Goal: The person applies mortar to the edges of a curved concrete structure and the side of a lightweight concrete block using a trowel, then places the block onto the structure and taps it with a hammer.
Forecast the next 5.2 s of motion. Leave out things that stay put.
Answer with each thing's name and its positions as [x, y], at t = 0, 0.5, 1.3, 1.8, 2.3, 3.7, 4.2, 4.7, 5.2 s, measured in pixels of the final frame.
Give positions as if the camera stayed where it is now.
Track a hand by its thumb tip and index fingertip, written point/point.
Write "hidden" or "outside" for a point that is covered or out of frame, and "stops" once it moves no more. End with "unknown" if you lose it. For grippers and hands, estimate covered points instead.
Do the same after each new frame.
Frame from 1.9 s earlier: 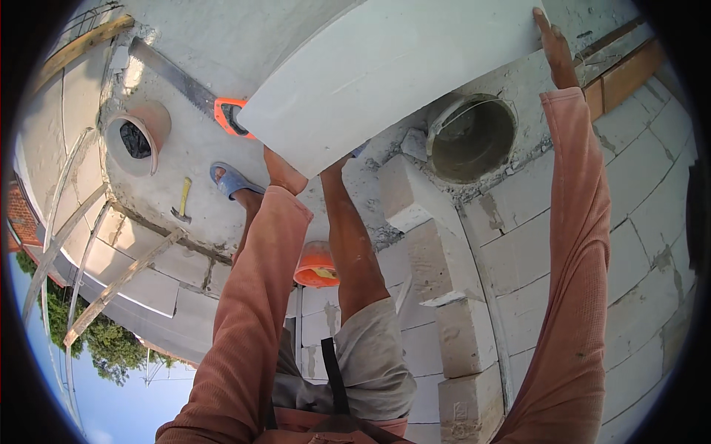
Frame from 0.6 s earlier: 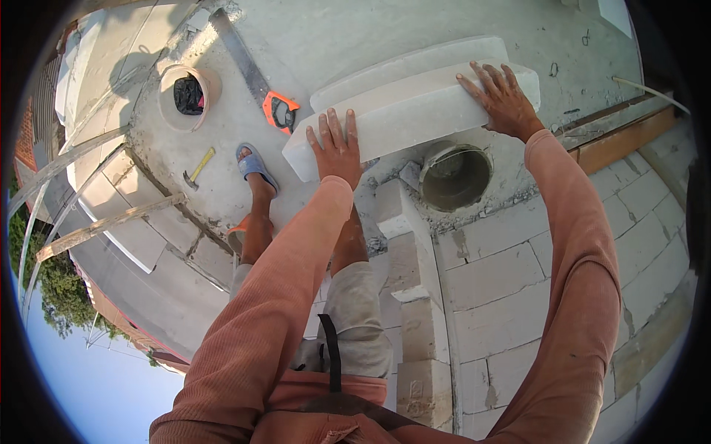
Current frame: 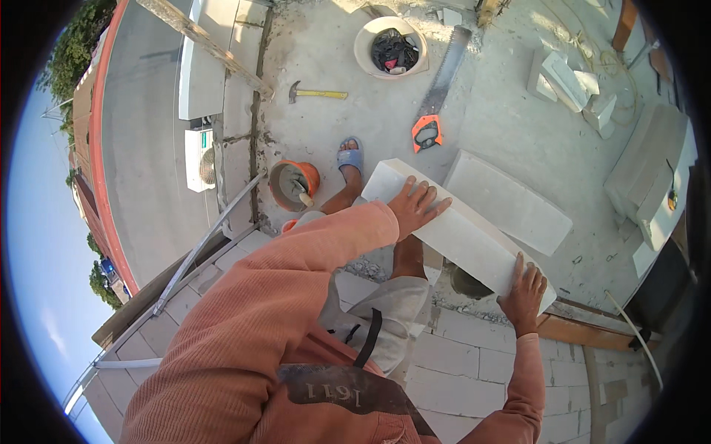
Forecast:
long white lightweight concrete block: [464, 233] [302, 226] [204, 153] [149, 159] [173, 189] [205, 174] [209, 172] stops
left hand: [415, 213]/[448, 196] [224, 235]/[219, 203] [154, 222]/[128, 183] [140, 222]/[115, 199] [176, 230]/[155, 217] [215, 221]/[200, 209] [218, 216]/[202, 206] stops
right hand: [507, 292]/[523, 249] [379, 284]/[343, 205] [152, 117]/[130, 99] [110, 143]/[95, 148] [157, 165]/[142, 173] [194, 154]/[186, 161] [196, 153]/[191, 159] [199, 153]/[192, 159] [203, 151]/[190, 159]

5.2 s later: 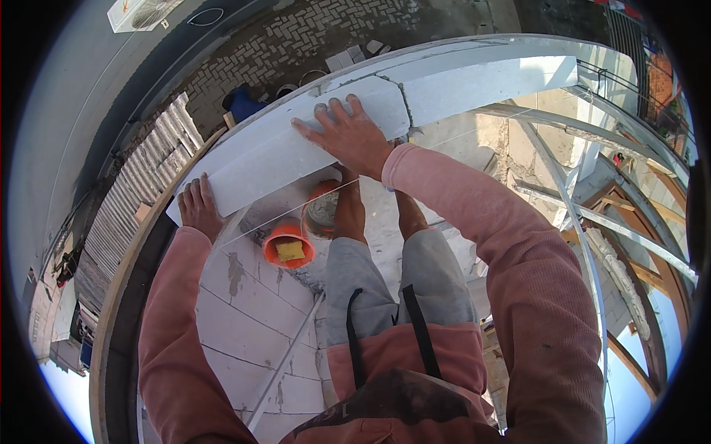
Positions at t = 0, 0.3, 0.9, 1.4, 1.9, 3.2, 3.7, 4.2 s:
long white lightweight concrete block: [284, 150] [285, 149] [297, 139] [312, 133] [312, 133] [259, 127] [260, 120] [252, 162]
claw hammer with yellow handle: [412, 135] [412, 135] [412, 135] [412, 135] [415, 148] hidden hidden [131, 142]
left hand: [232, 206]/[201, 170] [230, 203]/[201, 169] [220, 210]/[195, 165] [204, 187]/[173, 167] [216, 180]/[181, 163] [231, 190]/[234, 157] unknown
right hand: [337, 140]/[294, 117] [332, 137]/[296, 117] [470, 144]/[470, 158] [413, 152]/[422, 145] [409, 144]/[418, 140] [200, 146]/[213, 139] [202, 152]/[213, 144] [132, 165]/[142, 144]

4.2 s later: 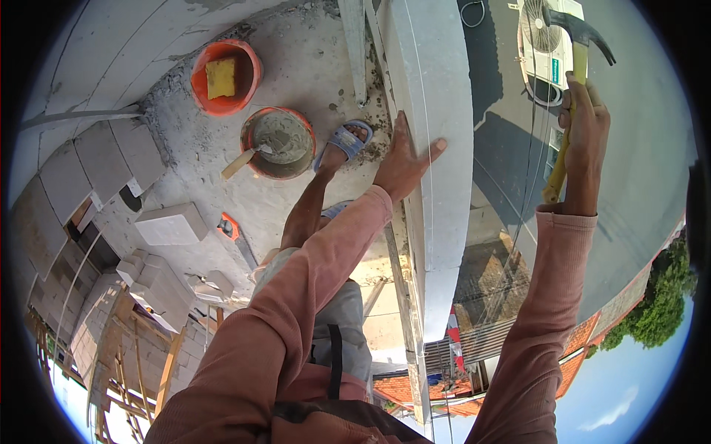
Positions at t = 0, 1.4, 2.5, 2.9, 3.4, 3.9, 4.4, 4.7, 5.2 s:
long white lightweight concrete block: [435, 122] [440, 185] [437, 216] [436, 214] [438, 218] [437, 194] [433, 160] [431, 151] [434, 145]
claw hammer with yellow handle: [577, 83] [523, 266] [463, 303] [480, 292] [460, 296] [473, 307] [479, 312] [519, 306] [565, 276]
left hand: [441, 136]/[397, 106] [444, 181]/[402, 138] [435, 180]/[419, 150] [439, 168]/[419, 143] [439, 175]/[429, 145] [437, 173]/[421, 136] [433, 166]/[405, 126] [431, 120]/[404, 97] [412, 117]/[392, 101]
right hand: [572, 72]/[562, 80] [508, 277]/[508, 274] [454, 291]/[461, 290] [474, 299]/[474, 294] [452, 291]/[458, 292] [463, 298]/[465, 294] [456, 293]/[451, 294] [486, 299]/[470, 300] [505, 264]/[497, 261]

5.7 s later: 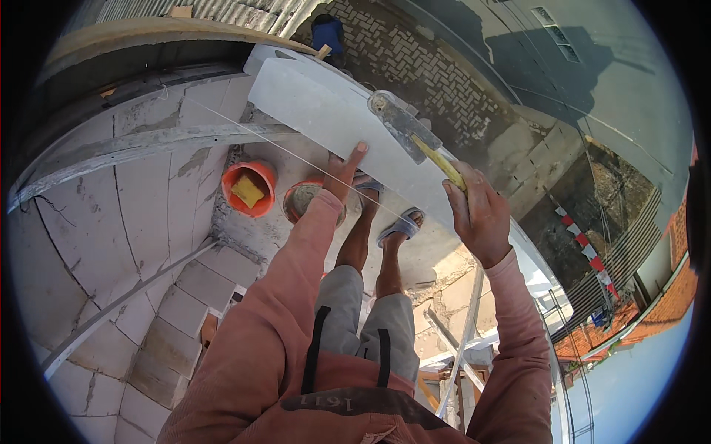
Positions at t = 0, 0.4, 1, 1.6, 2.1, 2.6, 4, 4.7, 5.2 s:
long white lightweight concrete block: [355, 128] [354, 120] [385, 122] [402, 112] [404, 113] [406, 115] [384, 144] [378, 148] [382, 150]
claw hammer with yellow handle: [433, 155] [376, 130] [362, 83] [261, 4] [263, 12] [266, 10] [472, 142] [427, 127] [540, 150]
left hand: [364, 142]/[350, 135] [393, 158]/[365, 141] [395, 149]/[353, 135] [404, 144]/[363, 133] unknown
right hand: [444, 183]/[455, 158] [396, 159]/[401, 137] [379, 92]/[387, 88] [232, 35]/[244, 23] [240, 44]/[247, 36] [248, 48]/[265, 32] [484, 159]/[484, 165] [440, 138]/[442, 146] [540, 171]/[535, 172]

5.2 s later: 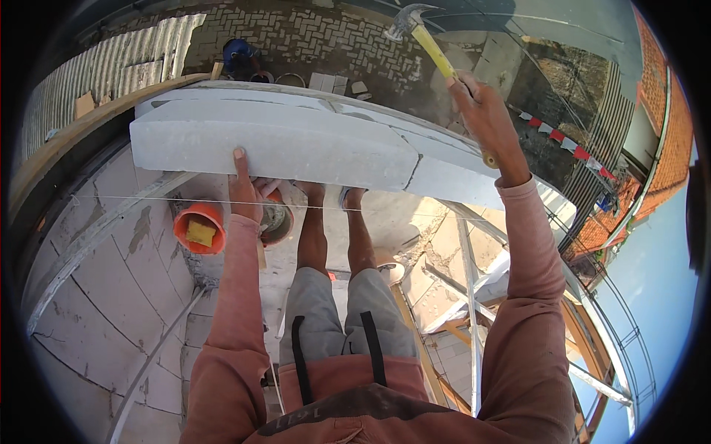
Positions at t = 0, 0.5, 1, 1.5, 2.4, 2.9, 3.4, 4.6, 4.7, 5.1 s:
long white lightweight concrete block: [276, 142] [285, 148] [286, 151] [369, 172] stops
claw hammer with yellow handle: [437, 58] [439, 177] [428, 184] [353, 235] [303, 177] stops
steel trowel with wooden handle: [261, 239] [261, 239] [261, 239] [261, 239] [264, 235] [285, 240] [320, 218] [370, 213] [389, 193] [390, 175]
left hand: [237, 147]/[250, 149] [234, 140]/[248, 147] [231, 132]/[242, 136] [287, 259]/[277, 250] [340, 300]/[322, 294] [341, 297]/[326, 293] [341, 299]/[326, 295] [327, 301]/[310, 292] stops
right hand: [446, 81]/[446, 85] [452, 202]/[459, 186] [447, 206]/[453, 190] [372, 244]/[380, 245] [256, 237]/[272, 222] [295, 248]/[301, 239] [345, 222]/[332, 212] [366, 220]/[374, 223] [385, 203]/[396, 202] [394, 182]/[404, 177]

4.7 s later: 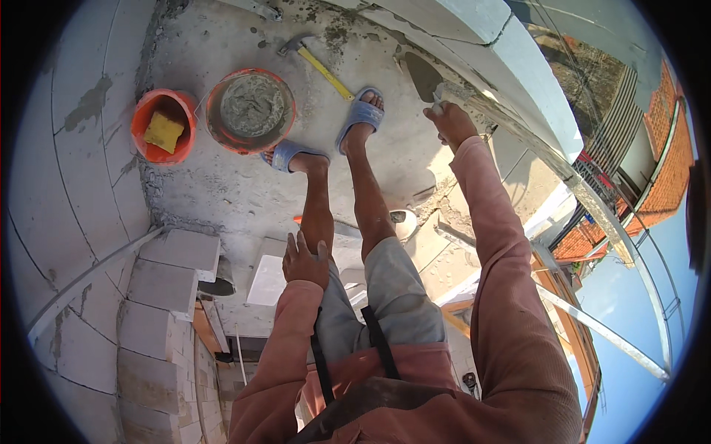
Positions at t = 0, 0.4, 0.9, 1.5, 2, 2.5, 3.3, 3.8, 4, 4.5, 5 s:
steel trowel with wooden handle: [434, 93] [441, 64] [418, 49] [295, 122] [356, 156] hidden outside outside outside outside hidden
left hand: [322, 242]/[297, 229] [329, 239]/[304, 228] [330, 239]/[305, 229] [332, 240]/[307, 231] [315, 229]/[291, 220] [301, 243]/[283, 243] [305, 300]/[293, 283] [318, 299]/[309, 284] [320, 299]/[311, 284] [339, 300]/[323, 284] [359, 297]/[345, 283]
right hand: [425, 108]/[436, 115] [446, 77]/[453, 79] [424, 67]/[432, 67] [340, 124]/[331, 108] [399, 181]/[405, 155] outside/[572, 7] [462, 3]/[462, 9] outside outside outside outside

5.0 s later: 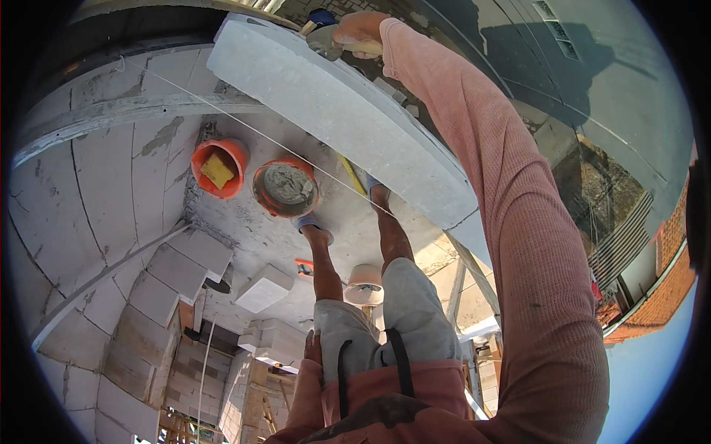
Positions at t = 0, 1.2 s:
steel trowel with wooden handle: [331, 42] [295, 242]
left hand: [321, 337]/[315, 324] [338, 299]/[311, 287]
right hand: [332, 37]/[342, 44] [341, 281]/[337, 251]

